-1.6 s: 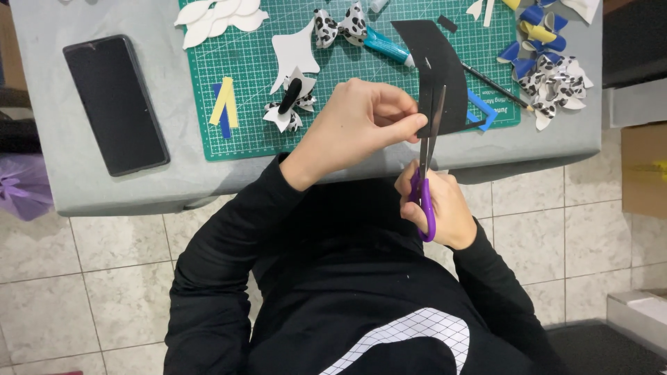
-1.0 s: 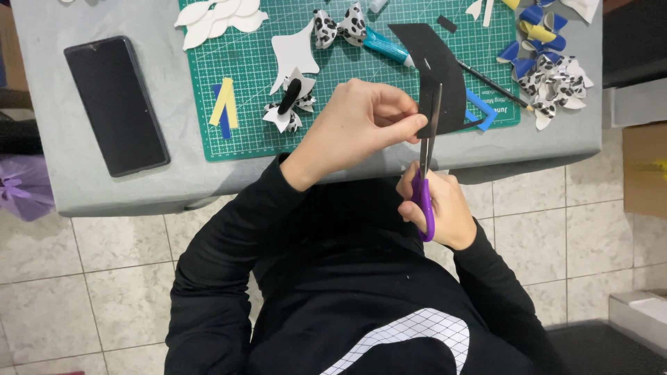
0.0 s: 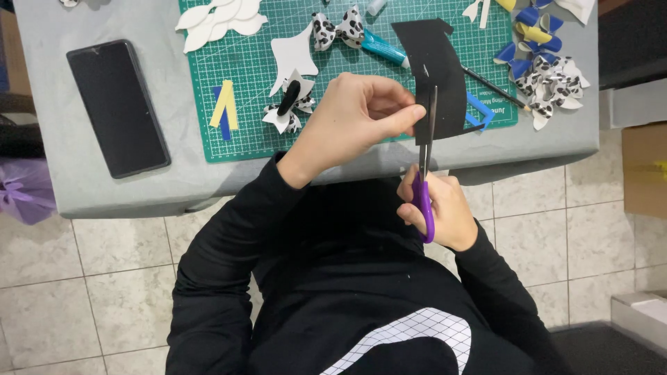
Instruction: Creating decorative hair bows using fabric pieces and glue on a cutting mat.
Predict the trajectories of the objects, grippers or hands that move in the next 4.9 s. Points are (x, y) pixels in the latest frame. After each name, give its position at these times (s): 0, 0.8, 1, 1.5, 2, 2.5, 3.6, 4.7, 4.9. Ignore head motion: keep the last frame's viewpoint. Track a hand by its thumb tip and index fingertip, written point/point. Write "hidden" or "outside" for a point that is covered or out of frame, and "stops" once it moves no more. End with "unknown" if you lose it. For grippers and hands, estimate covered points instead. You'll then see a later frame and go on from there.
purple-handled scissors: (424, 176) (425, 176) (424, 176) (425, 175) (425, 176) (426, 176) (452, 182) (455, 165) (454, 163)
black fabric sheet: (438, 79) (437, 79) (437, 79) (438, 77) (436, 75) (440, 72) (429, 90) (468, 111) (469, 112)
left hand: (418, 114)/(414, 113) (419, 112)/(417, 111) (417, 100)/(415, 97) (418, 99)/(418, 97) (420, 102)/(419, 100) (422, 105)/(420, 101) (419, 84)/(415, 82) (434, 104)/(421, 111) (436, 106)/(422, 113)
right hand: (393, 207)/(414, 201) (395, 204)/(416, 204) (395, 204)/(415, 204) (395, 204)/(415, 206) (394, 205)/(415, 209) (396, 207)/(417, 209) (455, 222)/(451, 219) (450, 202)/(447, 198) (446, 200)/(446, 195)

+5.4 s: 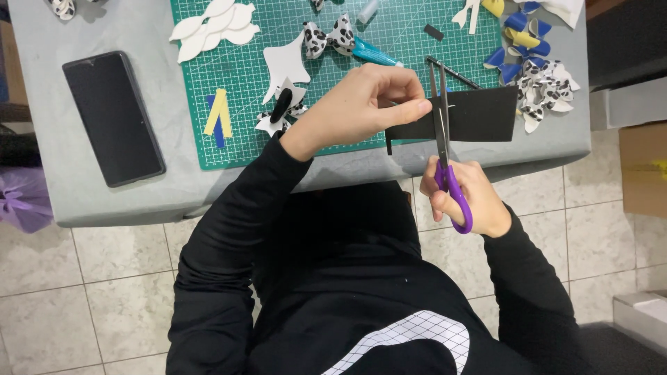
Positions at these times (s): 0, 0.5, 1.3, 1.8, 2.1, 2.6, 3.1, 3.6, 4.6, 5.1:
purple-handled scissors: (445, 162) (447, 152) (461, 107) (442, 86) (426, 98) stops
black fabric sheet: (457, 116) (454, 107) (416, 109) stops
narrow black fabric strip: hidden hidden hidden hidden hidden (335, 136) (377, 103) (382, 98) (379, 131) (379, 141)
teal glue tube: (375, 54) (375, 54) (375, 54) (375, 54) (370, 50) (420, 31) (419, 136) (390, 150) (487, 102) (460, 106)
left hand: (425, 108)/(410, 117) (431, 104)/(418, 113) (305, 216)/(319, 224) unknown
right hand: (433, 197)/(438, 195) (428, 180)/(433, 185) (454, 136)/(475, 96) (454, 98)/(466, 81) (379, 63)/(385, 41) (425, 46)/(440, 21) (421, 144)/(423, 118) (396, 158)/(391, 123) (544, 91)/(530, 83) (517, 100)/(499, 96)

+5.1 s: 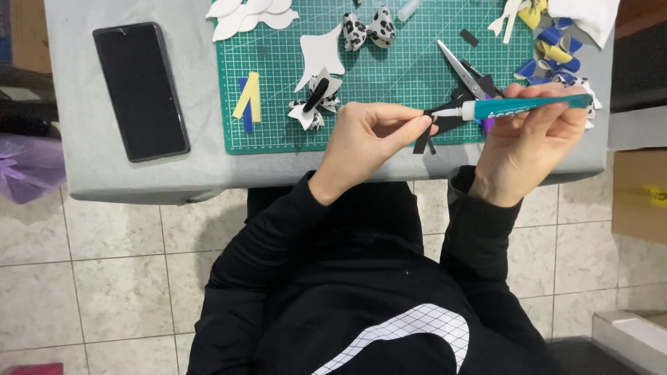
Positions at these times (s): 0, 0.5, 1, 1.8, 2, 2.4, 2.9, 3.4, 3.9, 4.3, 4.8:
narrow black fabric strip: (423, 133) (423, 136) (423, 136) (425, 140) (425, 139) (424, 140) (425, 141) (425, 141) (424, 141) (414, 139) (373, 152)
teal glue tube: (511, 106) (505, 109) (505, 111) (506, 113) (506, 113) (505, 114) (506, 115) (505, 117) (507, 118) (483, 83) (390, 70)
left hand: (426, 123)/(432, 119) (426, 126)/(433, 122) (426, 127)/(434, 123) (428, 129)/(435, 126) (428, 130)/(435, 126) (427, 131)/(435, 126) (428, 131)/(435, 124) (428, 131)/(435, 126) (428, 130)/(435, 126) (411, 129)/(417, 125) (365, 151)/(365, 141)
right hand: (561, 106)/(540, 103) (551, 108)/(535, 105) (556, 110)/(538, 106) (558, 110)/(541, 106) (559, 109)/(541, 107) (561, 110)/(541, 108) (561, 111)/(543, 107) (559, 112)/(542, 111) (560, 114)/(548, 110) (512, 68)/(521, 63) (410, 78)/(414, 61)

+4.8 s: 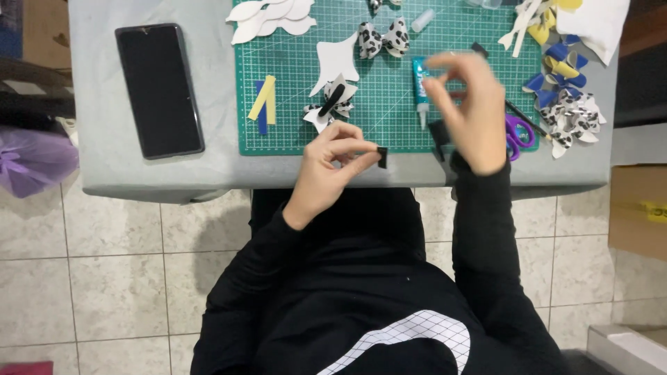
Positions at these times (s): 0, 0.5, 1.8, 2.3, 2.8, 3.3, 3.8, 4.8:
narrow black fabric strip: (382, 157) (377, 152) (389, 77) (476, 93) (453, 113) (453, 113) (453, 114) (447, 115)
leopard-print bow with black hair tie: (330, 104) (330, 104) (358, 118) (411, 106) (425, 101) stops
left hand: (375, 156)/(376, 147) (359, 148)/(363, 130) (355, 123)/(353, 102) (400, 110)/(405, 98) (411, 115)/(412, 99) (413, 118)/(412, 98) (420, 114)/(419, 96) (412, 106)/(414, 91)
right hand: (421, 88)/(425, 71) (384, 150)/(383, 147) (385, 102)/(395, 73) (473, 95)/(487, 90) (441, 112)/(457, 102) (435, 109)/(457, 96) (433, 107)/(456, 95) (429, 109)/(450, 96)

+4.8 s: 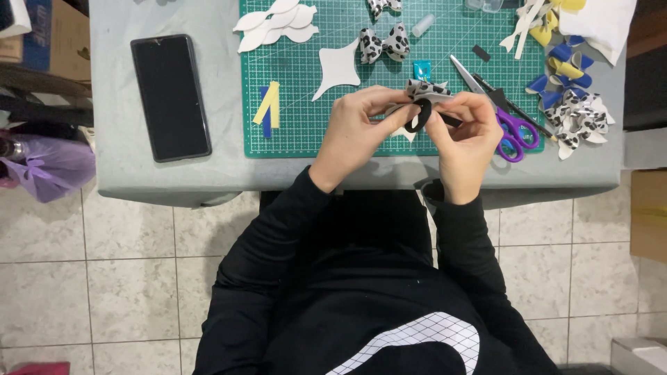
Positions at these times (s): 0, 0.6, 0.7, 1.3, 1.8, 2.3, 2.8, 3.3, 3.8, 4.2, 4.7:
narrow black fabric strip: (447, 119) (443, 118) (443, 119) (425, 122) hidden hidden hidden (434, 128) (431, 167) (431, 197) (437, 207)
leopard-print bow with black hair tie: (422, 106) (419, 112) (419, 112) (419, 119) (422, 123) (427, 128) (427, 135) (439, 165) (443, 196) stops
left hand: (412, 112)/(414, 96) (407, 114)/(409, 100) (407, 115)/(409, 100) (410, 123)/(415, 105) (411, 127)/(417, 110) (413, 132)/(415, 112) (412, 137)/(415, 115) (421, 153)/(425, 139) (427, 181)/(431, 176) (427, 190)/(421, 198) (424, 191)/(429, 207)
right hand: (429, 114)/(449, 101) (430, 118)/(455, 100) (432, 118)/(455, 99) (435, 121)/(440, 99) (426, 121)/(437, 107) (438, 125)/(444, 108) (433, 123)/(443, 104) (441, 142)/(446, 130) (432, 173)/(441, 164) (443, 189)/(448, 185) (456, 193)/(454, 193)

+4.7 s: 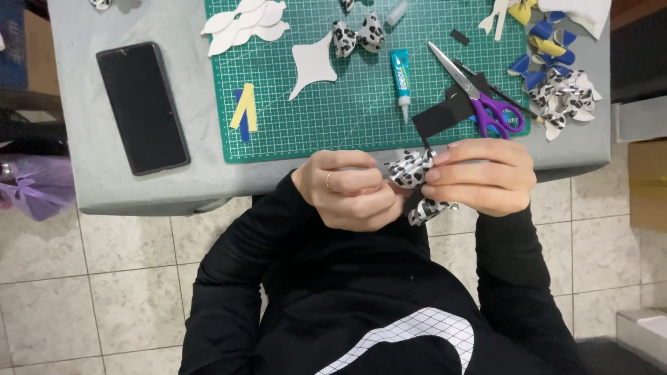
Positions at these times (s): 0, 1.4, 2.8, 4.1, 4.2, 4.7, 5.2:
leopard-print bow with black hair tie: (419, 186) (426, 138) (429, 134) (415, 131) (409, 133) (392, 133) (389, 131)
left hand: (398, 182)/(403, 199) (409, 146)/(403, 131) (404, 148)/(406, 137) (400, 136)/(393, 119) (393, 125)/(391, 108) (380, 139)/(387, 126) (383, 139)/(388, 130)
right hand: (433, 181)/(430, 182) (421, 140)/(444, 103) (410, 132)/(454, 104) (413, 137)/(444, 101) (411, 138)/(441, 99) (401, 135)/(439, 89) (399, 131)/(450, 82)

